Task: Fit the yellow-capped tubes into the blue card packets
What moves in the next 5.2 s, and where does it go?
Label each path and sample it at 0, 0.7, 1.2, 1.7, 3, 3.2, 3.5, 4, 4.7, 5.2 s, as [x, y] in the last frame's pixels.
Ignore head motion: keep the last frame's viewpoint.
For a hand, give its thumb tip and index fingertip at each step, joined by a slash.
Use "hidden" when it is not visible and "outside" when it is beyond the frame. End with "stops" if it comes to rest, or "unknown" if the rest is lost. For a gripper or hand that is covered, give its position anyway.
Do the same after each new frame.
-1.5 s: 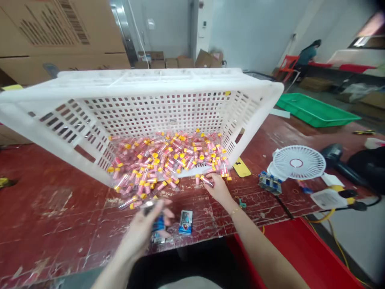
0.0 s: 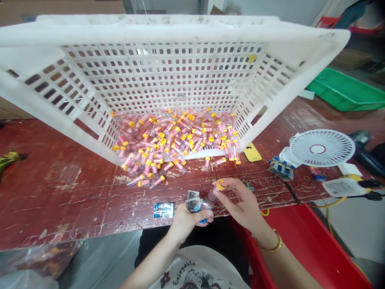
stack of blue packets: [199, 210] [201, 208] [204, 205] [207, 207] [200, 206] [200, 203] [202, 204] [202, 205] [207, 205] [217, 217]
yellow-capped pink tube: [216, 189] [209, 200] [216, 200] [218, 202] [261, 241] stops
yellow-capped pink tube: [220, 161] [220, 161] [220, 161] [220, 161] [217, 160] [219, 168] [221, 183] [209, 196] [218, 200] [286, 233]
left hand: [213, 211]/[209, 210] [210, 198]/[212, 199] [217, 205]/[214, 201] [219, 206]/[218, 205] [211, 205]/[209, 203] [210, 199]/[209, 201] [216, 208]/[211, 206] [214, 197]/[216, 199] [219, 204]/[217, 201] [229, 214]/[230, 209]
right hand: [219, 194]/[221, 187] [213, 196]/[214, 193] [207, 215]/[217, 191] [220, 204]/[222, 196] [221, 165]/[211, 158] [224, 172]/[219, 165] [223, 186]/[228, 178] [213, 196]/[215, 189] [209, 216]/[219, 193] [291, 228]/[294, 234]

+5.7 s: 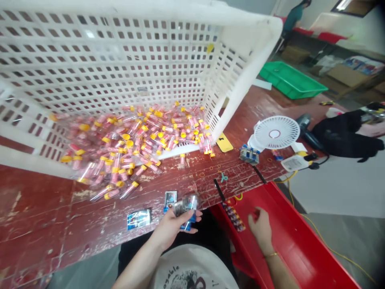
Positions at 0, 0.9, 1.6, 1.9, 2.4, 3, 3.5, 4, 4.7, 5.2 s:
stack of blue packets: [187, 211] [176, 204] [180, 205] [180, 206] [190, 213] [186, 212] [172, 218] [169, 217] stops
yellow-capped pink tube: hidden [193, 178] [189, 196] [192, 200] [249, 205] [244, 235] [244, 235] hidden hidden hidden
left hand: [195, 209]/[197, 209] [189, 207]/[187, 205] [190, 194]/[195, 194] [193, 201]/[194, 198] [202, 207]/[204, 205] [196, 205]/[199, 203] [182, 208]/[186, 205] [177, 208]/[182, 206] stops
right hand: [246, 206]/[249, 205] [201, 179]/[206, 173] [183, 216]/[190, 188] [185, 213]/[192, 190] [255, 201]/[255, 202] [255, 223]/[259, 221] [216, 143]/[220, 137] stops

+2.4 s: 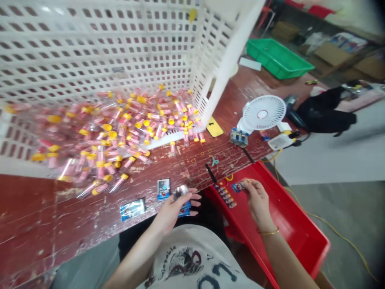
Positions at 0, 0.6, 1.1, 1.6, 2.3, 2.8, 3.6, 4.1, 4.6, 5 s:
stack of blue packets: [182, 200] [179, 199] [165, 206] [162, 206] [163, 205] [162, 204] [162, 204] [158, 204] [157, 201] [164, 204]
yellow-capped pink tube: [239, 186] [236, 211] stops
yellow-capped pink tube: [173, 148] [173, 148] [173, 148] [173, 148] [173, 148] [173, 148] [173, 148] [173, 148] [172, 150] [174, 157]
left hand: [194, 193]/[197, 191] [188, 191]/[191, 189] [174, 195]/[178, 193] [169, 196]/[174, 194] [170, 195]/[175, 193] [168, 194]/[174, 192] [165, 205]/[173, 186] [163, 200]/[170, 186] [164, 196]/[170, 193] [171, 197]/[174, 194]
right hand: [245, 182]/[244, 183] [245, 202]/[249, 200] [206, 131]/[210, 124] [202, 128]/[210, 122] [205, 130]/[212, 123] [204, 130]/[211, 124] [204, 130]/[211, 123] [205, 129]/[210, 122] [167, 153]/[171, 147] [173, 160]/[170, 152]

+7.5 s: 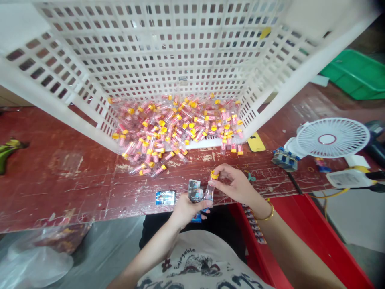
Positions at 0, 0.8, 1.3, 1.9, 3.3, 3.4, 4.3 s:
stack of blue packets: [198, 202] [222, 194] [256, 202] [230, 196] [232, 188] stops
yellow-capped pink tube: [211, 184] [259, 197] [285, 200] [247, 189] [250, 184] [253, 185] [253, 182]
yellow phone: [256, 143] [256, 143] [256, 143] [256, 135] [256, 131] [256, 130] [249, 131]
left hand: [214, 202]/[209, 202] [236, 194]/[231, 192] [262, 186]/[262, 194] [232, 178]/[237, 180] [238, 176]/[240, 179] [239, 176]/[244, 180] [241, 174]/[240, 175]
right hand: [212, 181]/[215, 177] [255, 190]/[249, 189] [259, 217]/[260, 193] [254, 146]/[264, 140] [252, 142]/[265, 134] [252, 141]/[264, 132] [243, 139]/[255, 133]

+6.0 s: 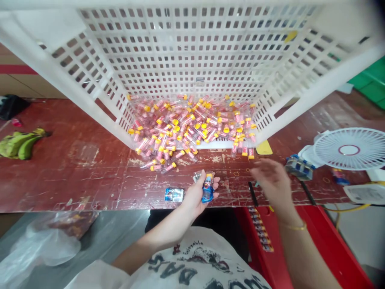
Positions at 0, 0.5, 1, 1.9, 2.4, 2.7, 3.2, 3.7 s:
stack of blue packets: [201, 183] [203, 191] [212, 202] [215, 200] [235, 215] [230, 227] [228, 225] [207, 201]
yellow-capped pink tube: [208, 187] [212, 196] [226, 200] [227, 196] [304, 231] hidden hidden hidden
left hand: [204, 170]/[214, 174] [210, 179]/[220, 183] [223, 191]/[225, 192] [230, 199]/[229, 197] [249, 211]/[250, 212] [238, 235]/[239, 236] [241, 233]/[243, 230] [218, 200]/[216, 200]
right hand: [252, 171]/[263, 157] [210, 211]/[217, 171] [225, 214]/[235, 175] [232, 201]/[240, 173] [308, 225]/[317, 228] unknown

